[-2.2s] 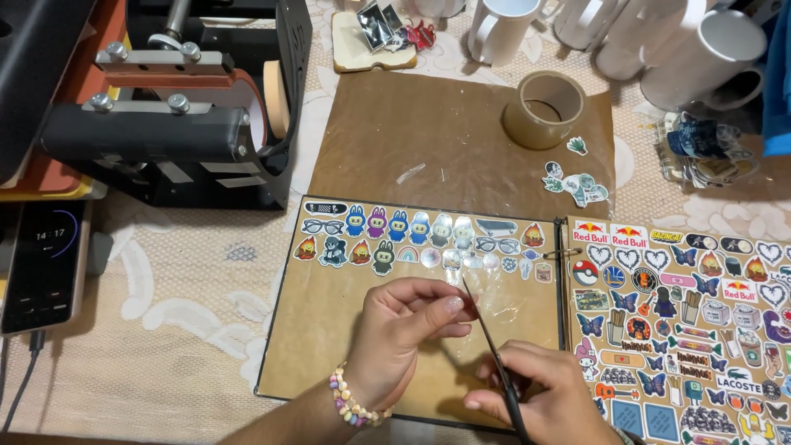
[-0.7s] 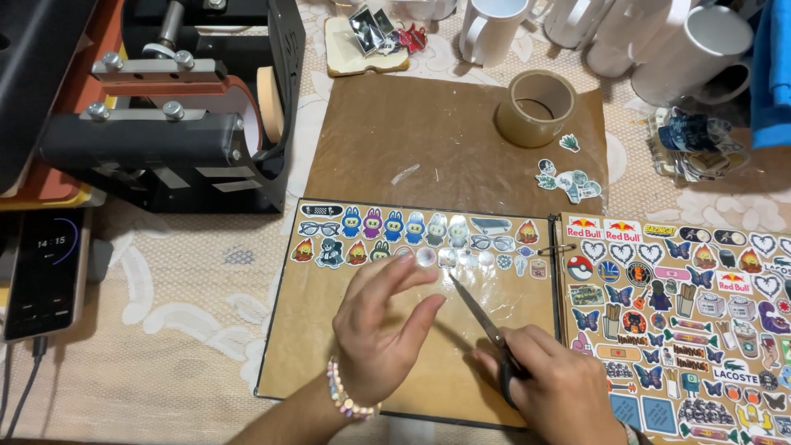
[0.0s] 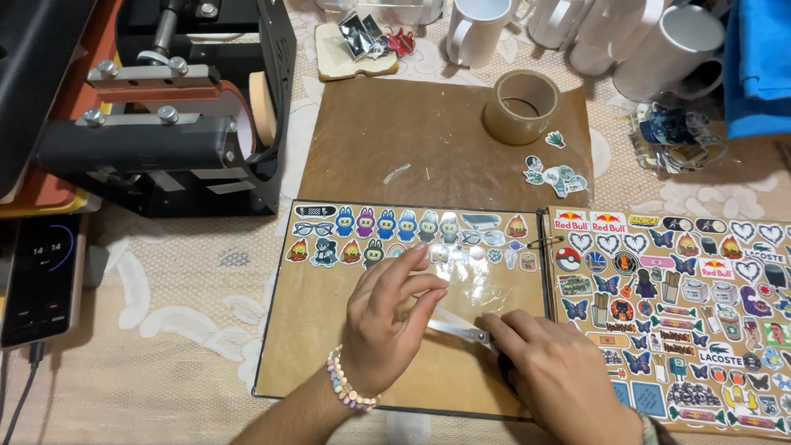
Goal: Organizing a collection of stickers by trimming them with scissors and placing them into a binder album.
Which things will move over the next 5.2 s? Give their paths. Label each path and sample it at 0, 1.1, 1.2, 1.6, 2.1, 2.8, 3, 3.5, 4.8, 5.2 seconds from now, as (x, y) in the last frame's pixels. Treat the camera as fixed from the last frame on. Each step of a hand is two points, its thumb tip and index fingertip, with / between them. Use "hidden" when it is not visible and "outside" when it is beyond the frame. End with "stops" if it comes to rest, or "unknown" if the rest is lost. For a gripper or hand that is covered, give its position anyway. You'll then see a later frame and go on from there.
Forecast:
round black-and-white sticker: (534, 163) (543, 178) (531, 227) (536, 361) (537, 360) (520, 342) (520, 342) (518, 327) (455, 314) (350, 263)
left hand: (442, 288)/(421, 246) (428, 287)/(414, 252) (438, 294)/(416, 264) (486, 435)/(503, 429) (513, 413)/(532, 432) (500, 350)/(518, 420) (495, 418)/(514, 410) (506, 335)/(421, 233) (446, 310)/(402, 221) (266, 277)/(203, 231)
right hand: (504, 353)/(483, 326) (538, 185)/(543, 174) (556, 233)/(548, 238) (582, 386)/(553, 363) (571, 380)/(549, 364) (548, 386)/(527, 366) (546, 388)/(524, 365) (526, 339)/(536, 336) (460, 326)/(462, 302) (350, 277)/(348, 256)

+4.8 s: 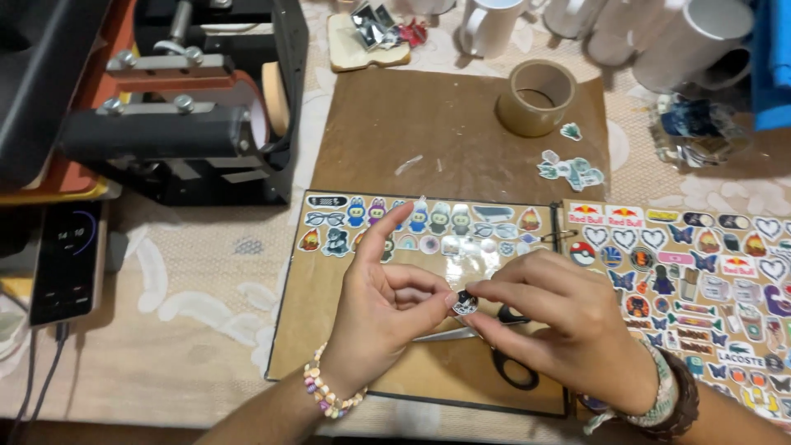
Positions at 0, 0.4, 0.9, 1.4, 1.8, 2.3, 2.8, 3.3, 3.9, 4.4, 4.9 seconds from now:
black-handled scissors: (477, 331) (477, 331) (477, 331) (477, 331) (477, 331) (477, 331) (491, 322) (484, 332) (583, 328) (560, 331) (573, 328)
round black-and-white sticker: (463, 303) (361, 252) (305, 261) stops
small strip of clear tape: hidden hidden hidden hidden hidden hidden hidden hidden (507, 246) (521, 259) (531, 266)
left hand: (455, 299)/(411, 209) (275, 264)/(214, 217) (309, 296)/(245, 243) (314, 296)/(257, 250) (315, 295)/(257, 249) (313, 297)/(281, 255) (358, 297)/(353, 262) (469, 287)/(473, 266) (496, 269)/(503, 241) (509, 270)/(519, 253) (519, 281)/(521, 253)
right hand: (468, 314)/(470, 290) (359, 265)/(357, 244) (301, 270)/(310, 259) (303, 267)/(308, 255) (311, 279)/(320, 271) (436, 266)/(440, 254) (534, 365)/(506, 326) (508, 347)/(492, 319) (541, 392)/(547, 347) (522, 385)/(532, 346) (527, 361)/(542, 339)

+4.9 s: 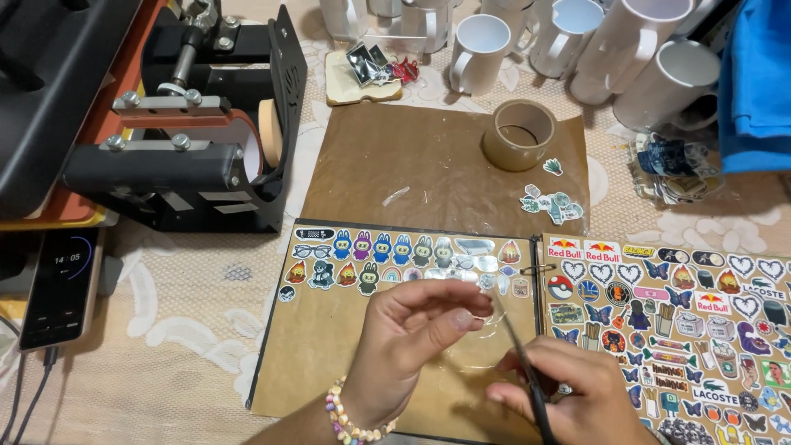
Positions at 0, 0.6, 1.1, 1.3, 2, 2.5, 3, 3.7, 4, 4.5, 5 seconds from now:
black-handled scissors: (526, 367) (529, 337) (478, 362) (470, 353) stops
green succulent sticker: (552, 166) (552, 166) (552, 166) (552, 166) (551, 166) (517, 288) (509, 364) (511, 384) (511, 385) (508, 359) (450, 330)
small strip of clear tape: (486, 307) (468, 268) hidden hidden hidden hidden hidden hidden hidden hidden hidden
left hand: (473, 321)/(477, 293) (461, 281)/(455, 255) (445, 288)/(428, 234) (432, 284)/(411, 237) (418, 277)/(399, 238) (461, 326)/(418, 294) (451, 434)/(471, 422) (472, 408)/(486, 433) (466, 436)/(481, 426) (485, 367)/(404, 308) (442, 337)/(395, 265)
right hand: (488, 397)/(505, 375) (546, 339)/(534, 315) (503, 382)/(479, 347) (494, 360)/(476, 337) (544, 174)/(556, 164) (545, 289)/(534, 293) (545, 370)/(515, 361) (542, 389)/(515, 377) (540, 392)/(517, 380) (501, 356)/(508, 359) (465, 331)/(462, 334)

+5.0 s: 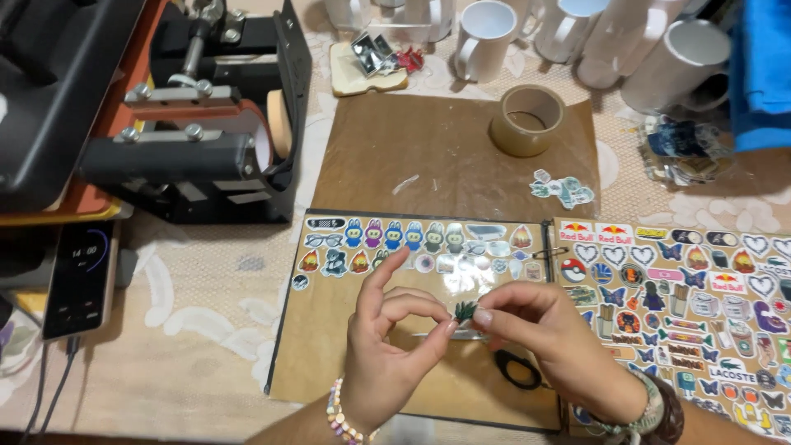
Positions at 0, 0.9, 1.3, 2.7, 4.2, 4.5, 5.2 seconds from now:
green succulent sticker: (465, 314) (299, 287) (303, 285) (330, 286) stops
left hand: (456, 323)/(408, 253) (335, 331)/(269, 288) (350, 337)/(288, 289) (389, 339)/(395, 278) (483, 360)/(512, 326) (487, 363)/(513, 328) (513, 334)/(512, 326)
right hand: (478, 317)/(475, 321) (321, 282)/(335, 296) (324, 279)/(334, 294) (481, 313)/(470, 301) (532, 336)/(530, 328) (528, 331)/(530, 330) (534, 326)/(540, 332)

